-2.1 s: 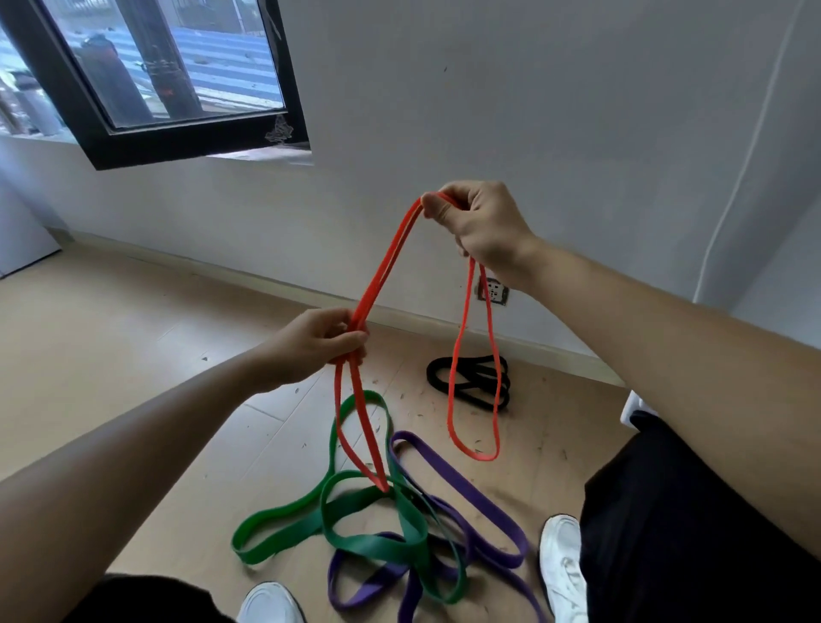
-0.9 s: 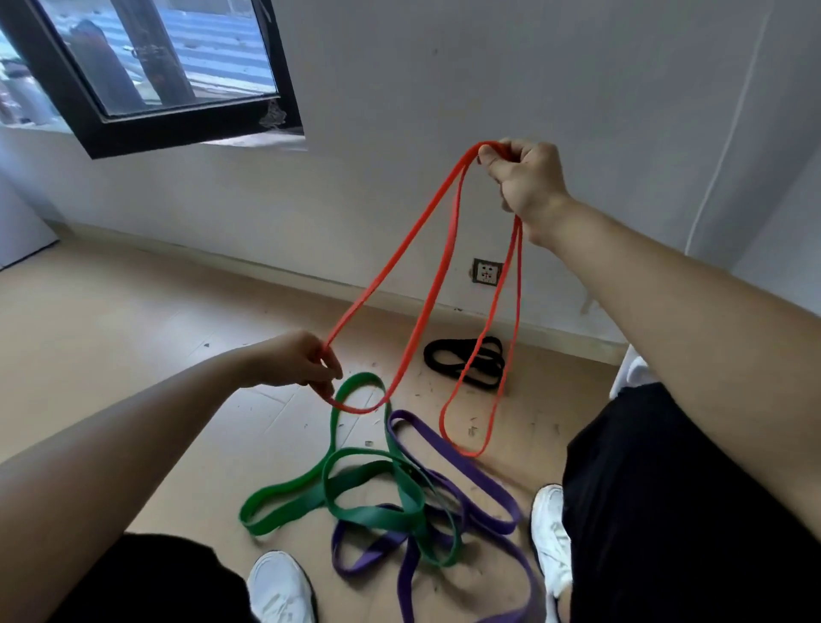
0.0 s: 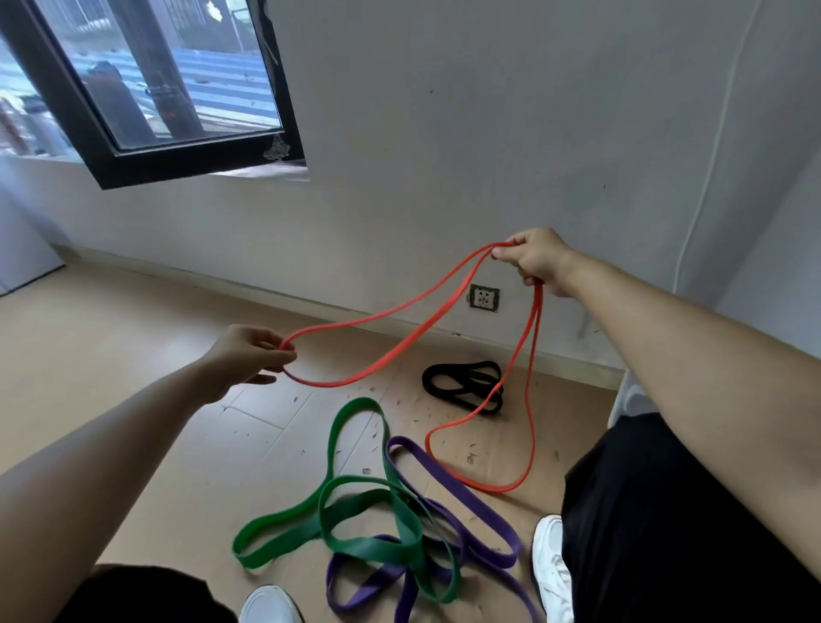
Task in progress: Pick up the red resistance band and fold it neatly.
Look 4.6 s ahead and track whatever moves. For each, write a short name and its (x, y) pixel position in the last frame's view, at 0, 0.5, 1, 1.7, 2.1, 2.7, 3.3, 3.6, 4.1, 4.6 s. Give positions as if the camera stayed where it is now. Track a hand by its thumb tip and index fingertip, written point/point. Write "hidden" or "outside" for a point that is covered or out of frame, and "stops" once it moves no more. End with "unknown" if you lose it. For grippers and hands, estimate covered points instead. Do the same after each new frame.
red resistance band: (485, 251) (398, 281) (390, 300) (375, 254) (364, 250) (370, 302) (413, 293) (390, 310) (397, 319) (378, 301)
left hand: (290, 362)/(289, 357) (331, 356)/(338, 341) (378, 319)/(381, 312) (319, 291)/(328, 287) (352, 302)/(359, 295) (403, 316)/(402, 299) (424, 312)/(422, 305) (400, 334)/(400, 322) (408, 335)/(410, 337) (374, 326)/(378, 325)
right hand: (492, 254)/(494, 259) (403, 284)/(406, 294) (393, 313)/(400, 318) (405, 257)/(404, 262) (384, 252)/(375, 245) (378, 245)/(373, 226) (413, 213)/(410, 194) (442, 205)/(438, 189) (468, 166)/(466, 156) (506, 224)/(500, 208)

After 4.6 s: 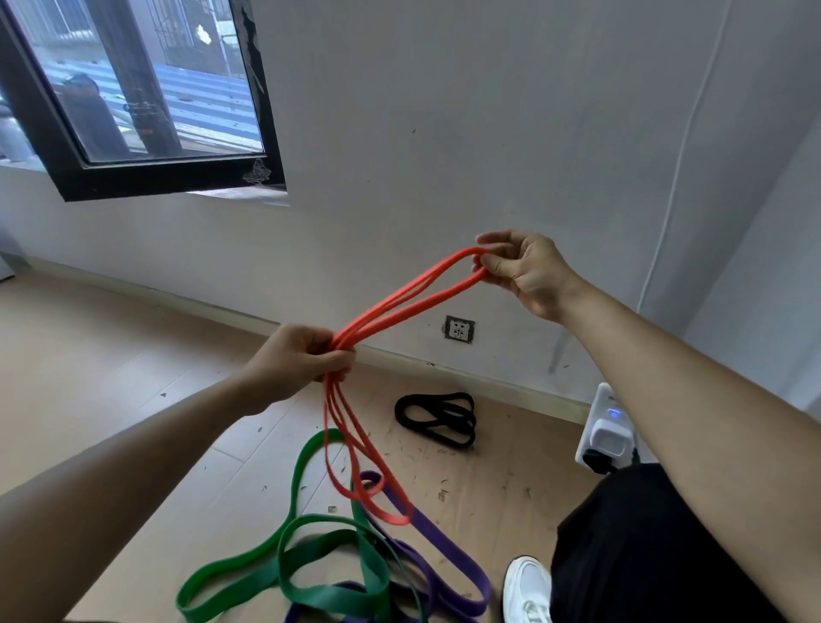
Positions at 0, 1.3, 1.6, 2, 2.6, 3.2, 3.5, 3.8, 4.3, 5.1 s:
red resistance band: (353, 334) (368, 277) (377, 286) (361, 318) (359, 327) (353, 334) (368, 346) (364, 330) (364, 349) (408, 410)
left hand: (347, 360)/(352, 359) (344, 347)/(349, 339) (340, 326)/(349, 322) (352, 330)/(360, 331) (329, 357)/(336, 343) (360, 352)/(358, 352) (372, 363)/(368, 355) (363, 344)/(355, 341) (309, 305)/(309, 304) (346, 410)/(343, 407)
right hand: (483, 262)/(477, 247) (397, 262)/(389, 258) (420, 305)/(417, 301) (361, 339)/(361, 330) (369, 333)/(372, 332) (358, 340)/(362, 338) (371, 361)/(374, 341) (350, 380)/(358, 314) (350, 379)/(353, 355) (431, 434)/(417, 420)

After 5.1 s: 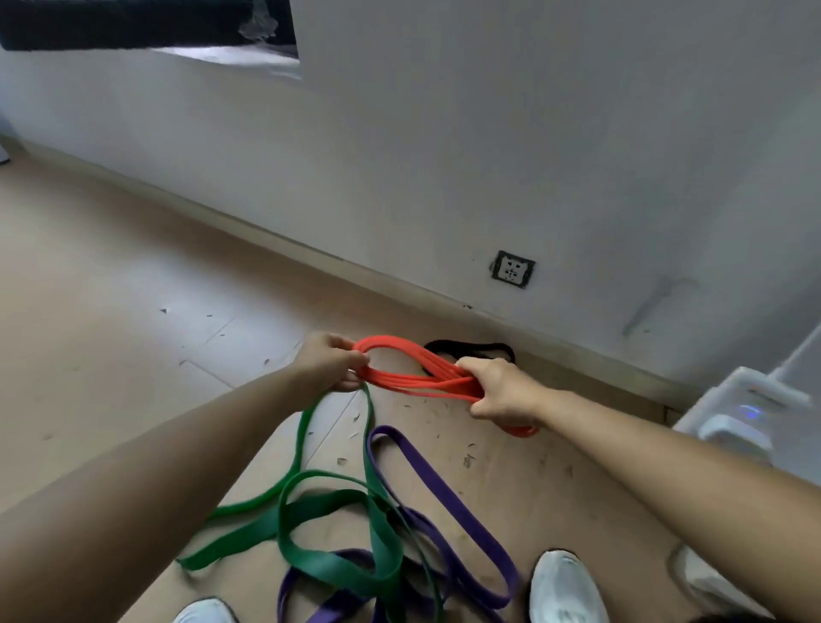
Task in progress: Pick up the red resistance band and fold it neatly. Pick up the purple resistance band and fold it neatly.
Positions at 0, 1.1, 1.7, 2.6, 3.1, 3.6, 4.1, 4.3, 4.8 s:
red resistance band: (443, 375) (459, 426) (477, 436) stops
purple resistance band: (440, 540) (438, 546) (398, 533) outside hidden hidden outside (187, 592) (295, 485)
left hand: (363, 366)/(359, 360) (384, 431)/(368, 414) (330, 476)/(338, 453) (203, 462)/(203, 420) outside/(73, 143) (121, 185)/(176, 178) (210, 260)/(209, 250) (181, 234)/(180, 194) (17, 286)/(37, 266)
right hand: (471, 410)/(454, 388) (459, 465)/(466, 414) (425, 505)/(419, 502) (317, 393)/(321, 366) (176, 313)/(191, 258) (228, 330)/(233, 285) (282, 359)/(291, 320) (290, 378)/(293, 330) (301, 384)/(305, 341)

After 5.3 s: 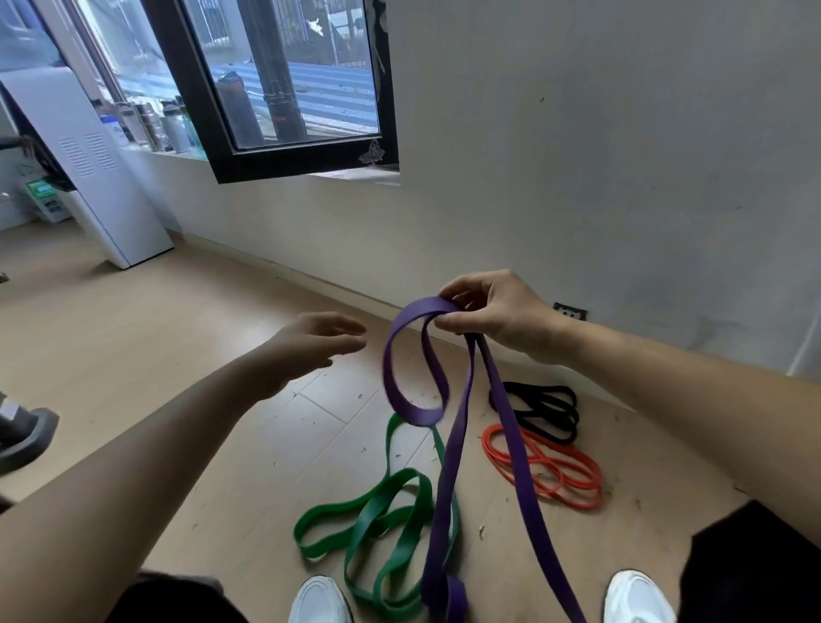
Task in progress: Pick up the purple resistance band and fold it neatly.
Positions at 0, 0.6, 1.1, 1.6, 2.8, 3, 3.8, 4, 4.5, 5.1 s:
purple resistance band: (475, 344) (464, 386) (467, 303) (464, 260) (446, 243) (440, 264) (418, 273) (426, 285) (421, 263) (357, 244)
left hand: (365, 340)/(369, 330) (432, 321)/(434, 303) (334, 273)/(343, 265) (379, 345)/(390, 325) (382, 306)/(380, 297) (429, 310)/(426, 299) (392, 278)/(391, 285) (419, 311)/(413, 294) (428, 276)/(427, 279) (338, 247)/(345, 243)
right hand: (438, 321)/(436, 303) (453, 365)/(442, 345) (469, 331)/(464, 327) (460, 275)/(458, 260) (472, 261)/(473, 246) (451, 278)/(450, 256) (456, 316)/(454, 301) (449, 305)/(445, 289) (454, 373)/(444, 353) (470, 460)/(463, 450)

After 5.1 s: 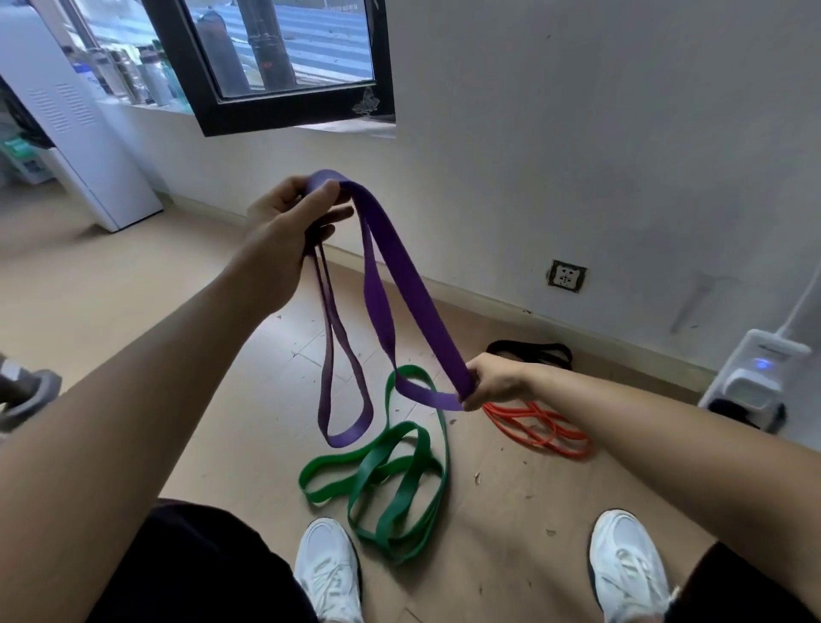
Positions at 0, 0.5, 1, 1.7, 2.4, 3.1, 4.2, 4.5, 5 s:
purple resistance band: (353, 190) (327, 219) (316, 226) (378, 215) (427, 201) (441, 197) (432, 261) (420, 268) (448, 261)
left hand: (334, 190)/(340, 187) (302, 218)/(304, 221) (289, 230)/(286, 234) (372, 221)/(372, 229) (417, 244)/(418, 219) (447, 214)/(443, 199) (394, 137)/(402, 133) (340, 127)/(353, 121) (305, 203)/(314, 186)
right hand: (468, 410)/(461, 400) (497, 375)/(502, 371) (537, 328)/(531, 322) (489, 327)/(485, 314) (435, 220)/(427, 208) (440, 259)/(435, 242) (389, 289)/(388, 271) (390, 297)/(390, 256) (449, 292)/(441, 266)

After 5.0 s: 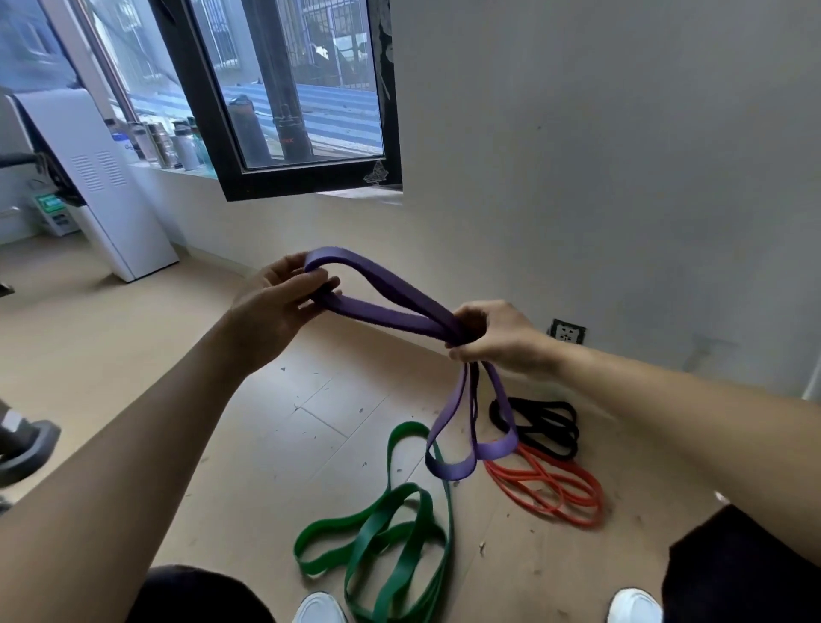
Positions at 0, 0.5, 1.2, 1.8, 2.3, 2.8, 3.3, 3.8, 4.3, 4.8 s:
purple resistance band: (452, 330) (460, 304) (447, 323) (437, 312) (450, 308) (449, 331) (448, 294) (441, 337) (467, 345) (503, 450)
left hand: (321, 278)/(330, 262) (356, 375)/(356, 354) (445, 337)/(440, 322) (386, 354)/(396, 341) (445, 338)/(441, 322) (436, 352)/(435, 341) (428, 311)/(424, 301) (422, 285)/(419, 283) (424, 287)/(413, 283) (462, 424)/(452, 414)
right hand: (452, 358)/(445, 332) (471, 329)/(466, 296) (462, 361)/(457, 338) (469, 332)/(466, 312) (455, 326)/(451, 306) (471, 382)/(467, 361) (463, 353)/(454, 323) (441, 340)/(461, 307) (446, 360)/(460, 315) (496, 466)/(494, 438)

